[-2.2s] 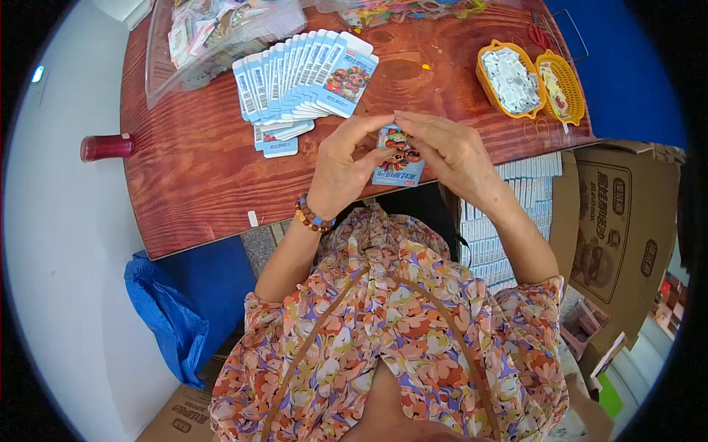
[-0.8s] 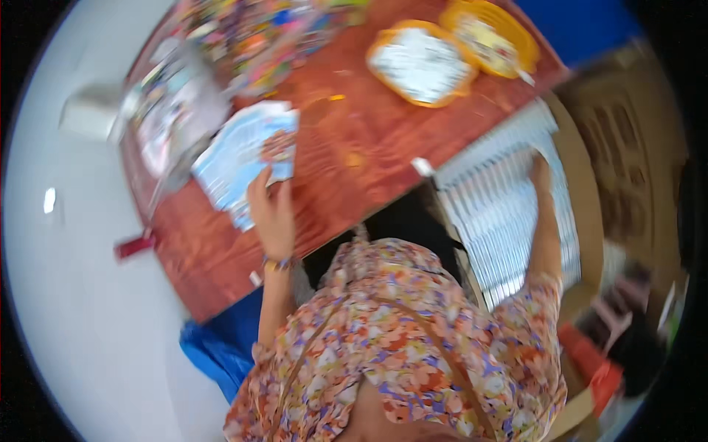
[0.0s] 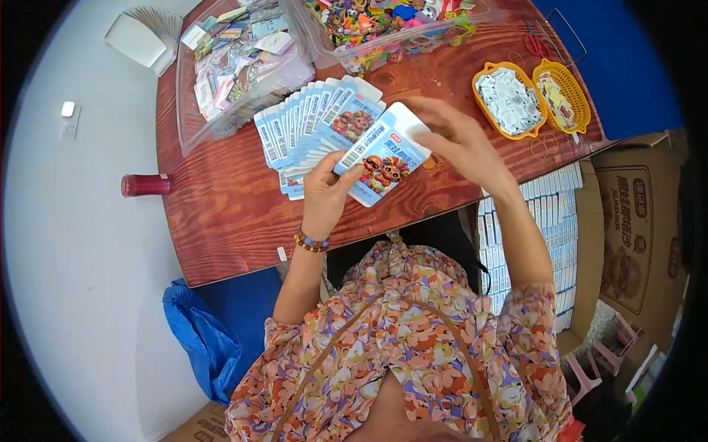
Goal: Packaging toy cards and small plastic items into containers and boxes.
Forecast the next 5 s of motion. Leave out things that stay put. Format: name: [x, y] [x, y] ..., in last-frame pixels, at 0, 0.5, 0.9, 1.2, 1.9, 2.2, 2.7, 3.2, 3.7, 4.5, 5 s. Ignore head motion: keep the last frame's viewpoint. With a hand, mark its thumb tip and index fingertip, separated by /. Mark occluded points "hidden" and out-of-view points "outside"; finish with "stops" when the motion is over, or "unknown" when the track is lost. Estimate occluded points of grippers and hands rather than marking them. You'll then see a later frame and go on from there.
light blue printed toy box: [384, 157] [361, 161] [367, 167] [369, 180] [370, 196] [371, 209] [372, 205] [379, 203] [376, 192] [277, 185] [285, 178]
left hand: [359, 168]/[357, 152] [378, 188]/[344, 148] [383, 178]/[358, 156] [374, 186]/[356, 155] [376, 192]/[365, 159] [376, 200]/[353, 158] [378, 197]/[359, 155] [384, 196]/[377, 162] [369, 190]/[353, 151] [315, 191]/[281, 176] [322, 191]/[287, 169]
right hand: [420, 130]/[408, 107] [390, 138]/[382, 122] [392, 161]/[391, 140] [395, 157]/[389, 146] [388, 148]/[383, 146] [391, 169]/[375, 161] [396, 174]/[379, 161] [405, 180]/[389, 160] [392, 163]/[384, 155] [296, 41]/[301, 39] [288, 47]/[302, 44]

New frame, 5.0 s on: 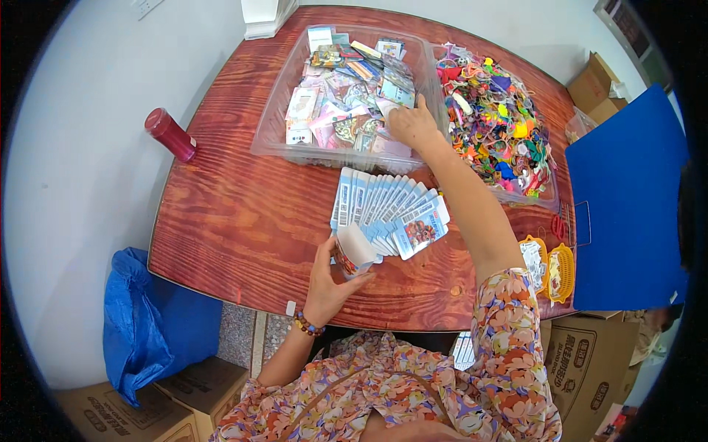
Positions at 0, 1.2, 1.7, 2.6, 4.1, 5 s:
light blue printed toy box: [353, 251] [389, 241] [411, 242] [427, 216] [446, 242] [472, 290]
left hand: [368, 275]/[342, 236] [401, 260]/[378, 215] [411, 264]/[395, 219] [425, 240]/[410, 196] [444, 268]/[435, 225] [465, 312]/[470, 268]
right hand: [391, 121]/[401, 126] [449, 216]/[442, 212] [470, 208]/[465, 188] [483, 167]/[483, 169] [508, 227]/[511, 212] [535, 268]/[531, 265]

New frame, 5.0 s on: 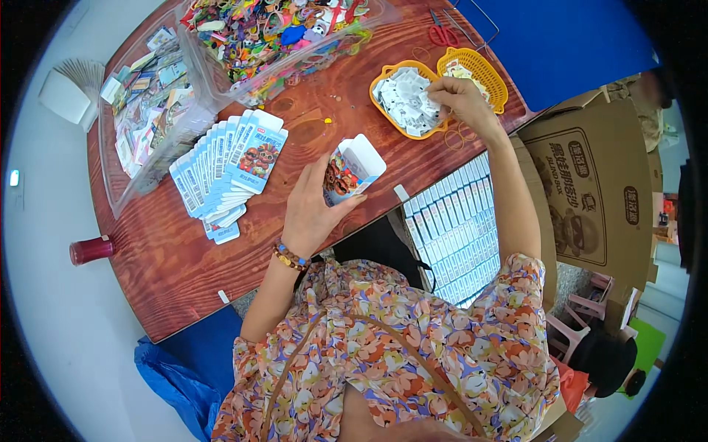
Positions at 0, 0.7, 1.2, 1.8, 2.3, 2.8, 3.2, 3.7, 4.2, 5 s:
light blue printed toy box: [350, 171] [358, 158] [363, 150] [356, 150] [347, 151] [335, 155] [305, 151] [299, 193] [298, 214] [297, 220]
small white sachet: hidden [428, 81] [407, 112] hidden hidden hidden hidden hidden hidden hidden
small yellow sticker card: hidden hidden hidden hidden [482, 74] [339, 149] hidden hidden hidden hidden
left hand: [361, 199]/[328, 152] [368, 187]/[334, 138] [369, 178]/[336, 131] [366, 177]/[335, 133] [359, 176]/[326, 133] [350, 178]/[310, 138] [324, 171]/[278, 143] [289, 194]/[272, 169] [295, 211]/[282, 189] [298, 216]/[270, 187]
right hand: [431, 94]/[426, 94] [425, 81]/[421, 82] [406, 107]/[405, 111] [457, 72]/[454, 64] [480, 74]/[482, 74] [354, 136]/[350, 127] [318, 172]/[318, 150] [318, 173]/[303, 161] [302, 184]/[296, 182] [311, 195]/[295, 188]

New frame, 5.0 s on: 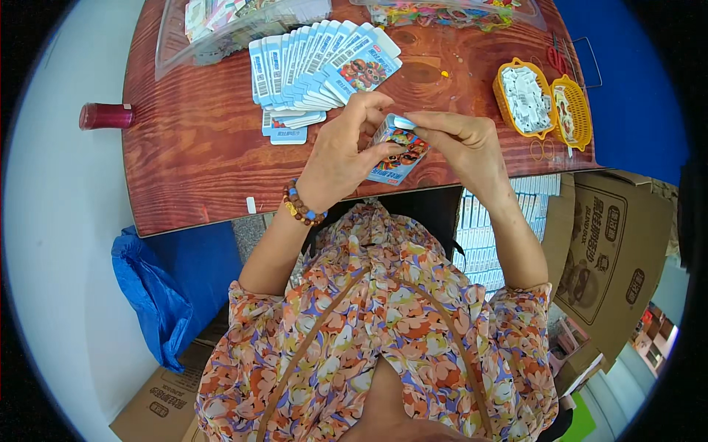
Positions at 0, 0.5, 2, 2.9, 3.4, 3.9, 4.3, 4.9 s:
light blue printed toy box: [363, 69] [363, 69] [372, 66] [344, 95] [368, 114] [370, 113] [357, 113] [363, 134]
left hand: [401, 147]/[385, 104] [404, 143]/[402, 119] [376, 91]/[355, 49] [365, 132]/[316, 85] [361, 128]/[343, 106] [381, 144]/[339, 85] [378, 141]/[342, 97] [359, 139]/[344, 94]
right hand: [423, 133]/[409, 118] [428, 157]/[425, 128] [550, 212]/[554, 209] [394, 83]/[389, 59] [387, 112]/[382, 88] [391, 108]/[390, 100] [390, 107]/[384, 88] [389, 116]/[380, 99]

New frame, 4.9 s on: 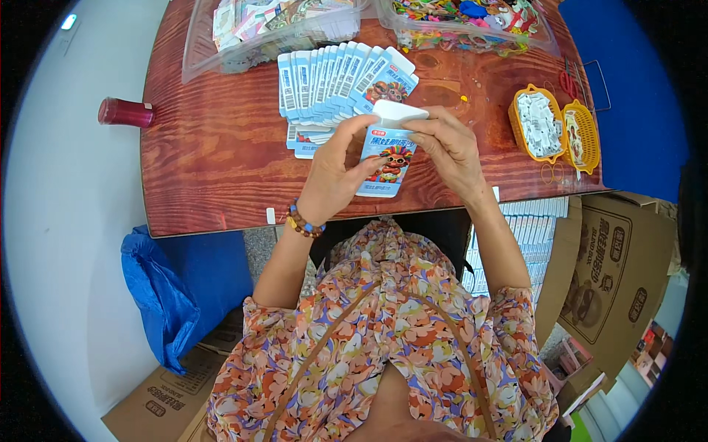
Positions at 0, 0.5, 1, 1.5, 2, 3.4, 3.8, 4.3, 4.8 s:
light blue printed toy box: [388, 155] [396, 172] [395, 175] [403, 178] [405, 165] [313, 129] [315, 124] [348, 102] [373, 95]
pink-edged white card packet: hidden hidden hidden hidden hidden [328, 2] outside [358, 49] [374, 84]
left hand: [382, 159]/[371, 115] [391, 171]/[383, 131] [391, 178]/[376, 130] [399, 178]/[396, 134] [393, 157]/[392, 117] [344, 152]/[297, 110] [347, 144]/[300, 109] [368, 124]/[322, 88] [382, 126]/[339, 77]
right hand: [412, 138]/[405, 121] [421, 130]/[409, 121] [421, 145]/[408, 133] [423, 162]/[414, 135] [424, 138]/[413, 122] outside outside [403, 48]/[395, 26] [427, 85]/[423, 63]

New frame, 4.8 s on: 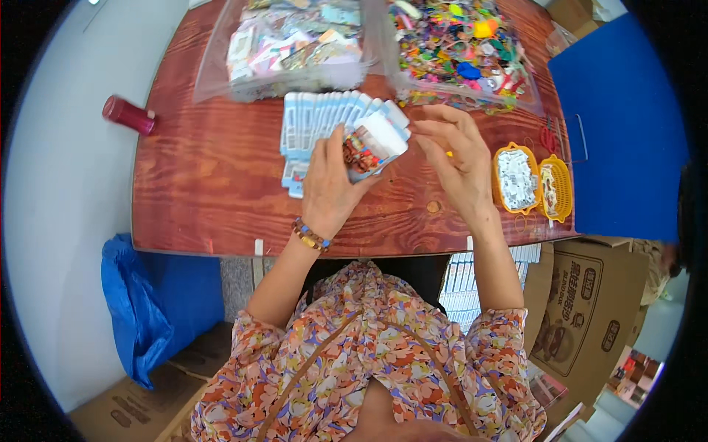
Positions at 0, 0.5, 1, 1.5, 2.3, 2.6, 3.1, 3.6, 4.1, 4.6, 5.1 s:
light blue printed toy box: [372, 147] [386, 153] [408, 126] [405, 135] [404, 147] [391, 147] [413, 160] [436, 197] [451, 205] [466, 197] [469, 196]
blue plastic toy: [469, 71] [478, 56] [487, 43] [420, 114] hidden hidden hidden hidden hidden hidden hidden
small white sachet: hidden hidden hidden hidden hidden hidden hidden hidden [507, 184] [525, 187] hidden
left hand: [375, 176]/[343, 126] [392, 184]/[369, 134] [408, 155]/[389, 105] [407, 161]/[387, 111] [397, 175]/[373, 127] [394, 176]/[367, 128] [416, 186]/[397, 136] [434, 227]/[425, 175] [446, 233]/[445, 181] [454, 221]/[457, 172] [457, 219]/[463, 172]
right hand: [422, 144]/[421, 125] [476, 70]/[467, 64] [500, 31]/[495, 32] [430, 105]/[432, 100] [431, 64]/[428, 62] [431, 68]/[431, 67] [431, 145]/[429, 141] [515, 187]/[520, 184] [511, 186]/[512, 187] [527, 189]/[524, 189] [517, 187]/[510, 176]

